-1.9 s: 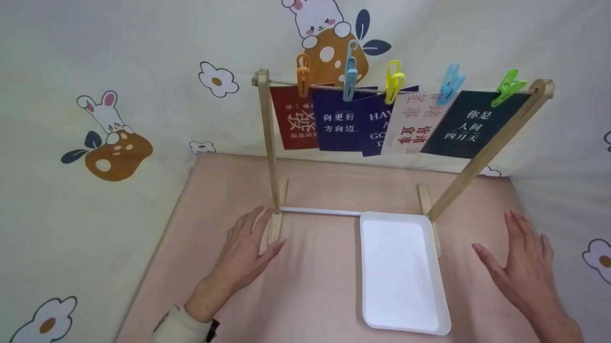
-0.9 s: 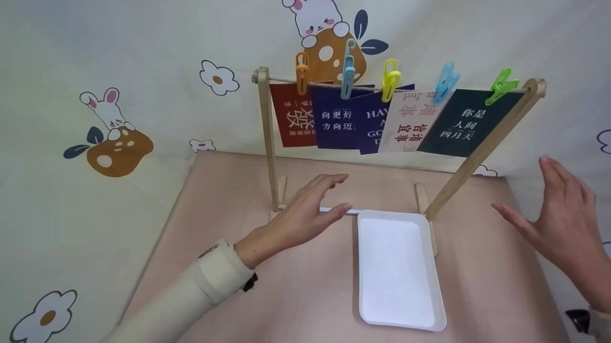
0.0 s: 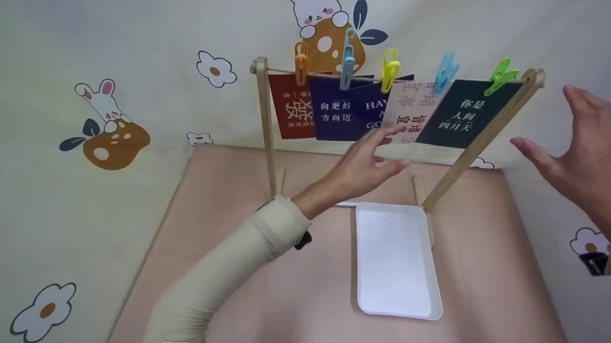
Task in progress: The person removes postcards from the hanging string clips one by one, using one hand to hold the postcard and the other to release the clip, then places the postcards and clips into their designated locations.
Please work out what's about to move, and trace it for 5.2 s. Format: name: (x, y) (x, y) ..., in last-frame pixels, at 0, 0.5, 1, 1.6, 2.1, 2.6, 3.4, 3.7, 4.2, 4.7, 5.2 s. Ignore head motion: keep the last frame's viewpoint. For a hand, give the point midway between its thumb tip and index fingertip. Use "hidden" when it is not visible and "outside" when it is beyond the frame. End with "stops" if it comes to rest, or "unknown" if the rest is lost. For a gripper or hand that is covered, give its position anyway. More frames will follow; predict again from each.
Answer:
dark green postcard: (463, 114) (463, 114) (463, 114) (470, 120) (469, 120) (462, 136) (425, 184) (407, 199) (375, 203) (351, 223) (330, 239)
green clothespin: (501, 76) (501, 76) (501, 76) (500, 76) (500, 76) (515, 68) (481, 121) (460, 146) (428, 183) (412, 202) (397, 219)
left hand: (402, 147) (416, 138) (432, 130) (436, 145) (437, 145) (430, 160) (400, 205) (385, 221) (355, 226) (336, 246) (316, 263)
right hand: (538, 118) (527, 90) (510, 61) (498, 68) (501, 72) (515, 59) (482, 122) (459, 147) (428, 186) (410, 206) (396, 224)

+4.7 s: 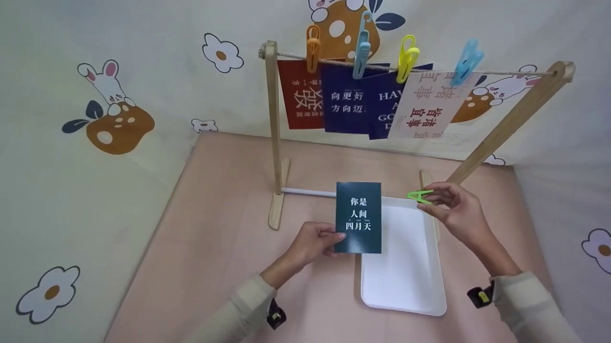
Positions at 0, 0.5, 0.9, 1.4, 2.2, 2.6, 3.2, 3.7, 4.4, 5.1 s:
dark green postcard: (358, 216) (336, 231) (328, 240) (319, 242) (321, 240) (322, 240) (327, 246) stops
green clothespin: (421, 197) (405, 214) (400, 219) (396, 221) stops
left hand: (341, 239) (319, 255) (311, 259) (302, 261) (301, 255) (301, 255) (302, 246) (331, 226) (381, 187) (394, 143)
right hand: (418, 201) (402, 218) (397, 222) (394, 224) (394, 227) (395, 228) (401, 218) (416, 203) (440, 169) (467, 108)

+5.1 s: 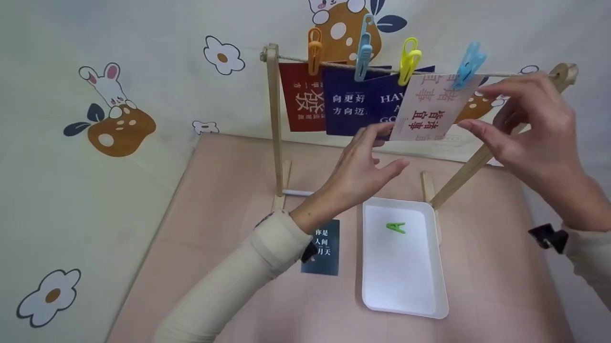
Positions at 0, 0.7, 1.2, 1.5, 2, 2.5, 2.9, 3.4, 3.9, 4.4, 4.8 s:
pale pink postcard with red characters: (432, 108) (432, 108) (429, 102) (434, 105) (433, 117) (431, 119) (428, 125) (415, 135) (406, 142) (387, 164) (380, 185)
bright blue clothespin: (469, 66) (469, 66) (467, 64) (467, 63) (465, 68) (468, 73) (472, 72) (478, 70) (482, 65) (472, 99) (467, 119)
left hand: (396, 146) (393, 124) (395, 123) (400, 129) (401, 141) (398, 144) (396, 148) (384, 155) (373, 163) (357, 186) (352, 207)
right hand: (469, 111) (479, 62) (473, 52) (470, 55) (471, 57) (477, 60) (486, 60) (494, 59) (499, 54) (484, 94) (477, 116)

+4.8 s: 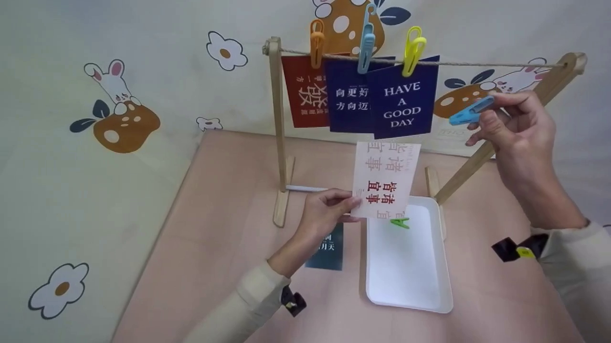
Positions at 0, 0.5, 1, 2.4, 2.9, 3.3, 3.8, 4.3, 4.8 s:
pale pink postcard with red characters: (384, 180) (375, 204) (358, 223) (322, 242) stops
bright blue clothespin: (472, 112) (440, 150) (425, 179) (401, 232) stops
left hand: (357, 202) (351, 222) (336, 240) (303, 256) (303, 255) (300, 254) (301, 254) (301, 253) (298, 243)
right hand: (483, 110) (447, 153) (426, 183) (402, 237) (402, 239) (402, 238) (401, 238) (399, 238) (395, 234)

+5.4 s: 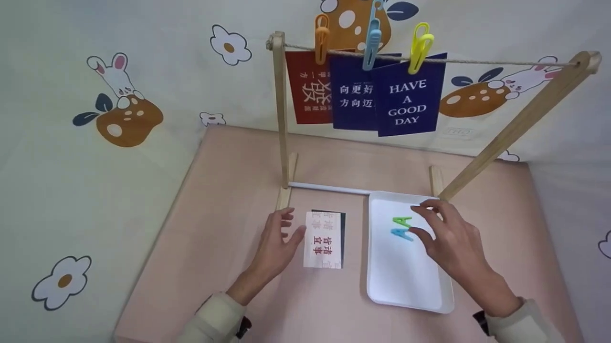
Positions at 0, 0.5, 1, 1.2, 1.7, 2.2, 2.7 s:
left hand: (296, 221) (293, 186) (316, 152) (330, 144) (361, 112) (374, 102) (384, 113)
right hand: (410, 223) (425, 191) (429, 138) (426, 125) (426, 69) (423, 32) (421, 22)

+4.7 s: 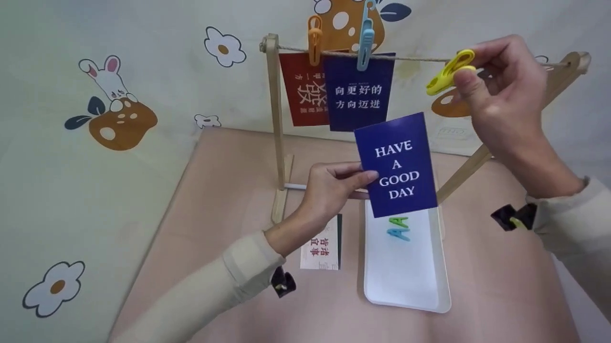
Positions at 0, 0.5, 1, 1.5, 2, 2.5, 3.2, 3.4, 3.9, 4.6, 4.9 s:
blue HAVE A GOOD DAY postcard: (396, 165) (368, 183) (357, 216) (348, 235) (330, 253) (322, 257) (318, 250) (317, 245) stops
yellow clothespin: (451, 72) (449, 122) (433, 158) (421, 193) (405, 224) (404, 243) stops
left hand: (371, 172) (345, 189) (335, 221) (328, 239) (313, 254) (307, 257) (300, 251) (300, 246) (299, 242) (300, 247) (299, 247)
right hand: (456, 66) (453, 119) (438, 160) (423, 196) (406, 227) (406, 245) stops

